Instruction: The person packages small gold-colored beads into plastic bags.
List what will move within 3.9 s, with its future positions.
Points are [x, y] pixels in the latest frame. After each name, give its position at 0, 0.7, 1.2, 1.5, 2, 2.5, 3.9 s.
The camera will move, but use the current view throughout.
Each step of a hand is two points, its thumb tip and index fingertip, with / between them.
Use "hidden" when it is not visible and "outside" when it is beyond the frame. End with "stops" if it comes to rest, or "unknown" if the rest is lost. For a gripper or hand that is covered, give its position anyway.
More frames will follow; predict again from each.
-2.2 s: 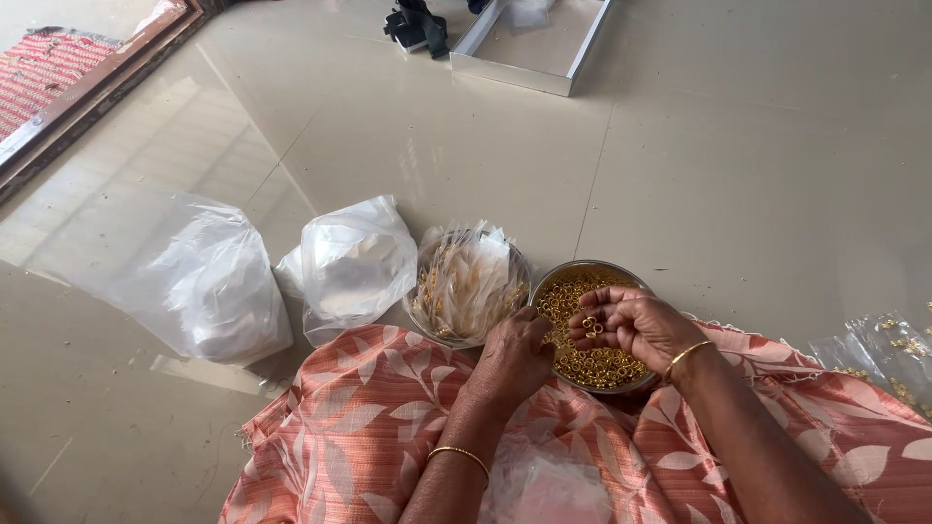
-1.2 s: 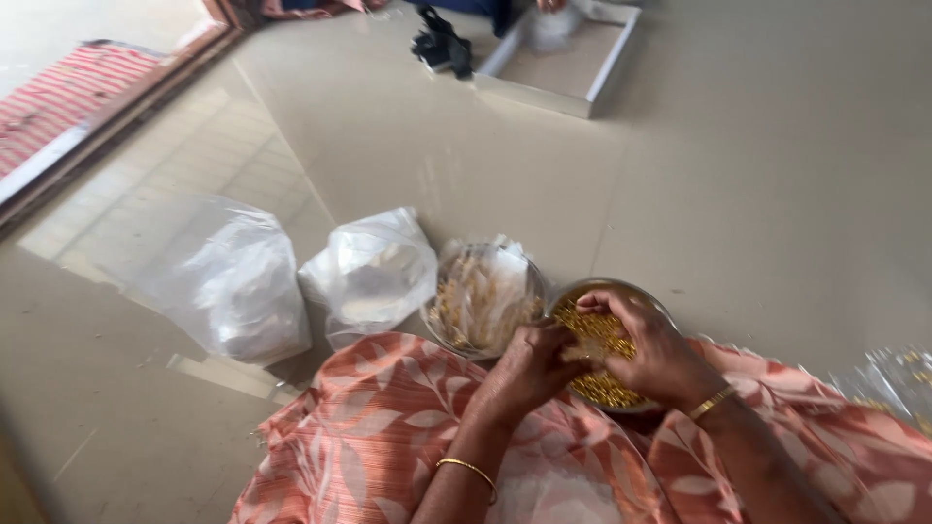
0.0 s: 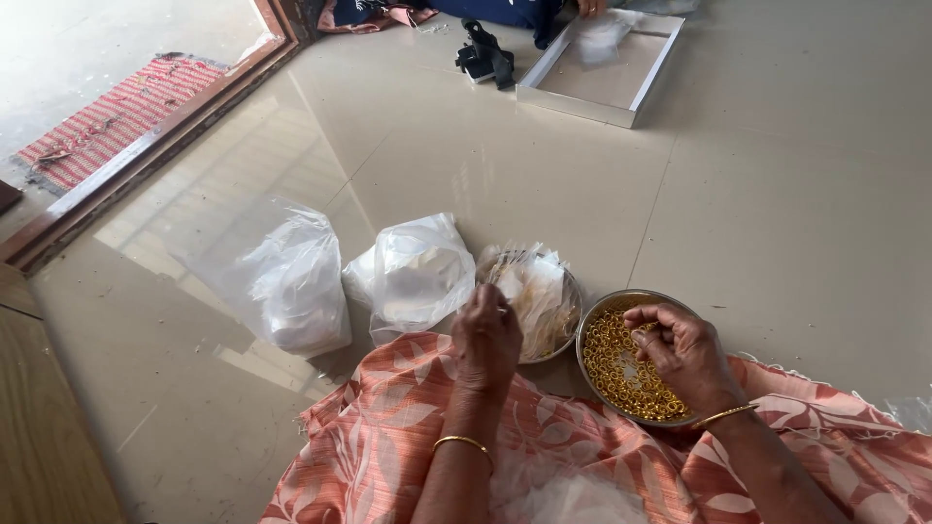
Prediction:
small clear plastic bag: [504, 284] [529, 295] [507, 287] [507, 284] [500, 288] [498, 286] hidden
left hand: [498, 303]/[501, 310] [525, 326]/[527, 321] [501, 296]/[506, 309] [514, 313]/[515, 306] [509, 316]/[504, 320] [503, 314]/[504, 316] [320, 310]/[402, 327]
right hand: [640, 332]/[627, 316] [616, 350]/[609, 343] [613, 357]/[608, 348] [612, 358]/[607, 349] [613, 358]/[607, 351] [613, 360]/[605, 353] [486, 478]/[495, 471]

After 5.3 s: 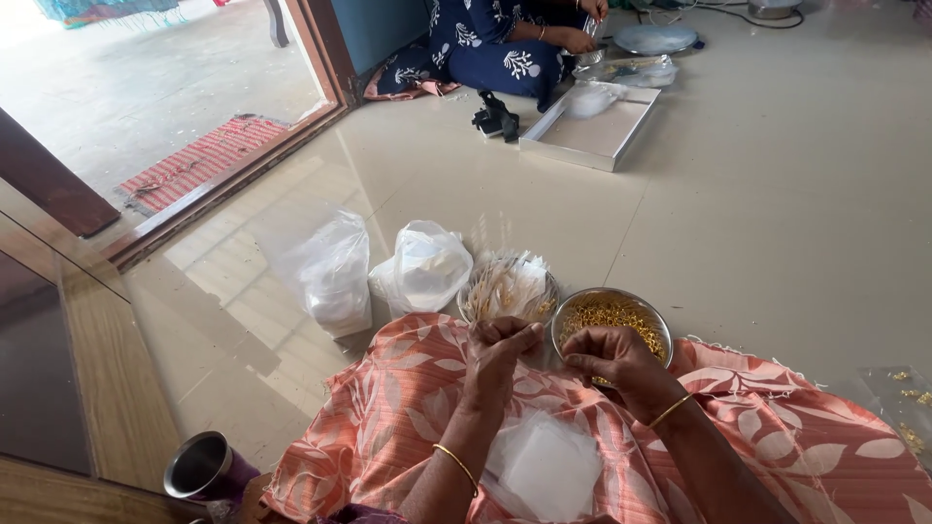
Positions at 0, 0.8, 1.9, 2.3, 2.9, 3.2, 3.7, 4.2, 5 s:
small clear plastic bag: [546, 349] [599, 343] [583, 350] [587, 349] [588, 347] [580, 369] [588, 361] stops
left hand: [537, 327]/[541, 334] [582, 330]/[587, 327] [568, 339]/[572, 337] [575, 340]/[570, 348] [569, 329]/[578, 326] [575, 352]/[575, 351] [590, 354]/[577, 360] [585, 347]/[590, 350] [566, 333]/[561, 345]
right hand: [568, 360]/[565, 360] [614, 342]/[631, 362] [601, 354]/[612, 374] [607, 347]/[610, 364] [604, 359]/[606, 378] [590, 368]/[606, 391] [600, 356]/[595, 359] [602, 356]/[603, 375] [603, 364]/[602, 373]

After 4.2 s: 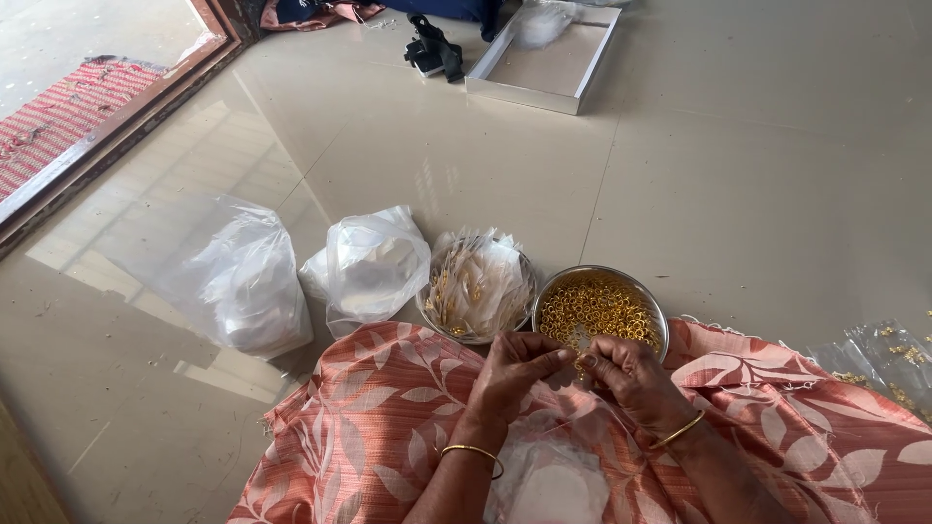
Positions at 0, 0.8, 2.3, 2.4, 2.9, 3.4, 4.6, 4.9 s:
small clear plastic bag: [572, 364] [564, 358] [568, 370] [568, 370] [564, 343] [565, 350] [576, 357] [579, 372]
left hand: [568, 355]/[573, 355] [543, 336]/[538, 349] [564, 360]/[566, 361] [563, 357]/[565, 363] [547, 328]/[532, 365] [551, 339]/[551, 339] [559, 340]/[569, 355] [569, 356]/[575, 365]
right hand: [585, 356]/[588, 377] [586, 361]/[585, 372] [575, 362]/[577, 384] [575, 353]/[590, 384] [582, 354]/[573, 366] [586, 358]/[596, 380] [579, 362]/[578, 343] [586, 362]/[586, 360]

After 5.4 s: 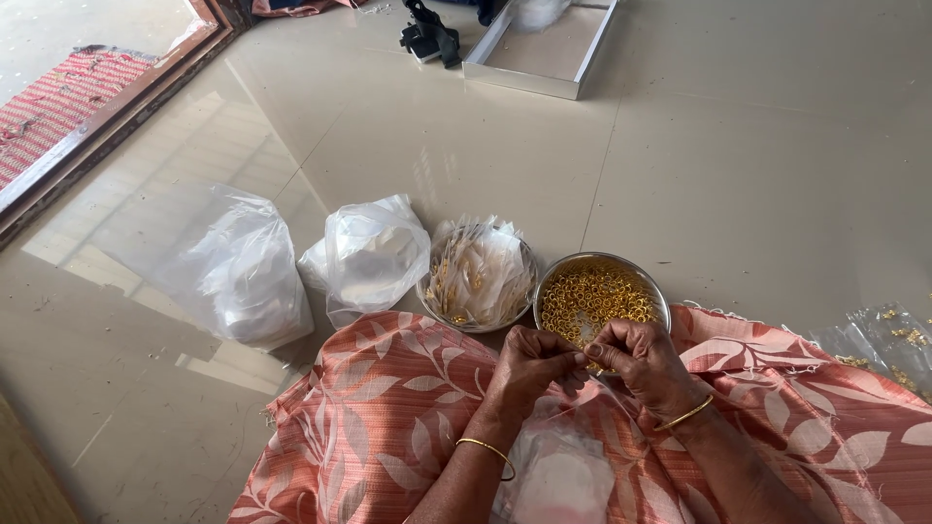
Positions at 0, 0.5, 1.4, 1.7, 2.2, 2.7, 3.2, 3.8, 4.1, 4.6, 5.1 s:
small clear plastic bag: [587, 368] [580, 355] [579, 343] [577, 344] [572, 355] [569, 365] [578, 329] [569, 327] [559, 346] stops
left hand: [584, 355]/[586, 358] [586, 346]/[577, 367] [574, 338]/[569, 348] [569, 330]/[573, 344] [547, 333]/[563, 337] [556, 355]/[561, 354] [575, 343]/[558, 343] [553, 341]/[567, 333] [548, 340]/[558, 330] [540, 340]/[550, 327] [539, 344]/[554, 325]
right hand: [590, 348]/[591, 359] [589, 339]/[595, 348] [586, 347]/[585, 354] [591, 338]/[601, 354] [576, 348]/[588, 360] [571, 366]/[581, 367] [567, 346]/[585, 350] [589, 335]/[592, 331] [588, 353]/[571, 316] [588, 326]/[577, 322] [613, 311]/[596, 301]

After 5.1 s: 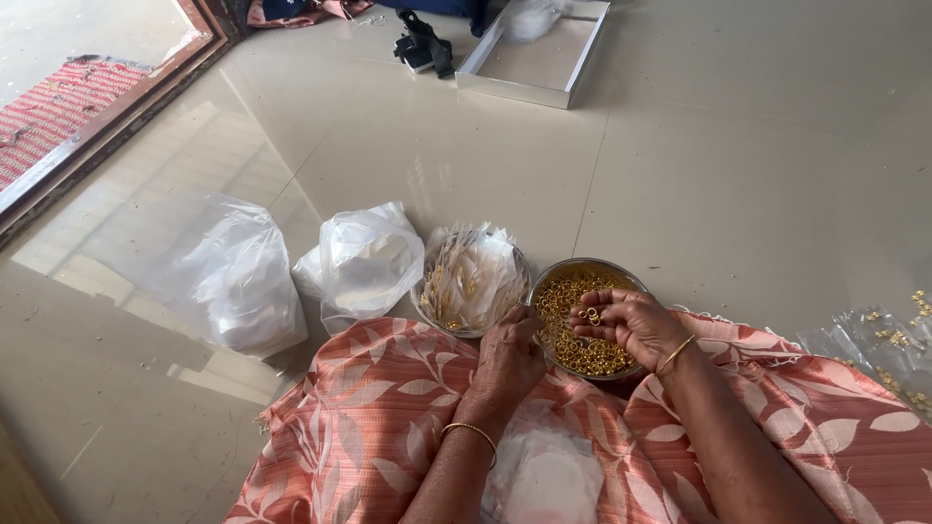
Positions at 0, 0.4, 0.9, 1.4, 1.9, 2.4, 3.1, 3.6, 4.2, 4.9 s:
small clear plastic bag: [545, 342] [549, 344] [554, 341] [561, 331] [549, 340] [549, 321] [571, 339] [565, 332] [502, 304] [465, 271]
pinch of gold beads: [590, 314] [588, 316] [558, 335] hidden hidden hidden hidden hidden hidden hidden
left hand: [530, 343]/[544, 325] [533, 346]/[551, 322] [550, 353]/[556, 332] [548, 336]/[553, 321] [528, 323]/[535, 332] [514, 319]/[505, 305] [551, 351]/[550, 348] [541, 337]/[528, 352] [519, 297]/[522, 295] [474, 281]/[483, 283]
right hand: [603, 311]/[585, 301] [602, 314]/[583, 305] [577, 329]/[560, 319] [577, 380]/[559, 313] [572, 343]/[565, 340] [570, 322]/[565, 320] [588, 324]/[569, 295] [592, 300]/[583, 308] [604, 298]/[602, 261] [629, 274]/[621, 254]

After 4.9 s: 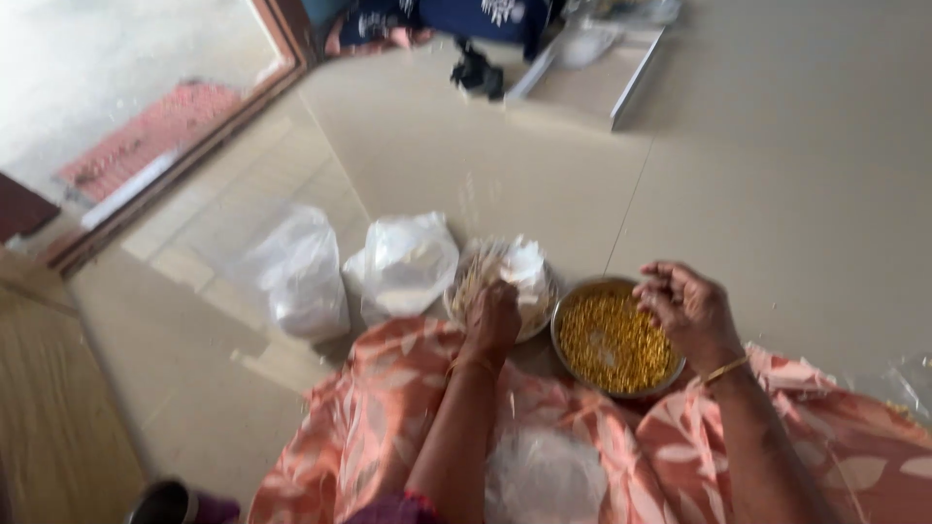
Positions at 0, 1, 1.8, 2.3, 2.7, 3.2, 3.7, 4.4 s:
small clear plastic bag: hidden hidden hidden [453, 434] [542, 317] [550, 314] [546, 323] [544, 319]
left hand: [503, 293]/[512, 295] [330, 254]/[352, 244] [296, 250]/[324, 254] [305, 233]/[331, 244] [502, 296]/[509, 292] [530, 304]/[530, 308] [520, 314]/[528, 314] [531, 302]/[525, 315]
right hand: [650, 292]/[644, 273] [467, 427]/[447, 392] [439, 462]/[420, 458] [451, 430]/[442, 429] [568, 313]/[561, 305] [568, 314]/[574, 327] [562, 320]/[583, 339] [569, 317]/[565, 309]

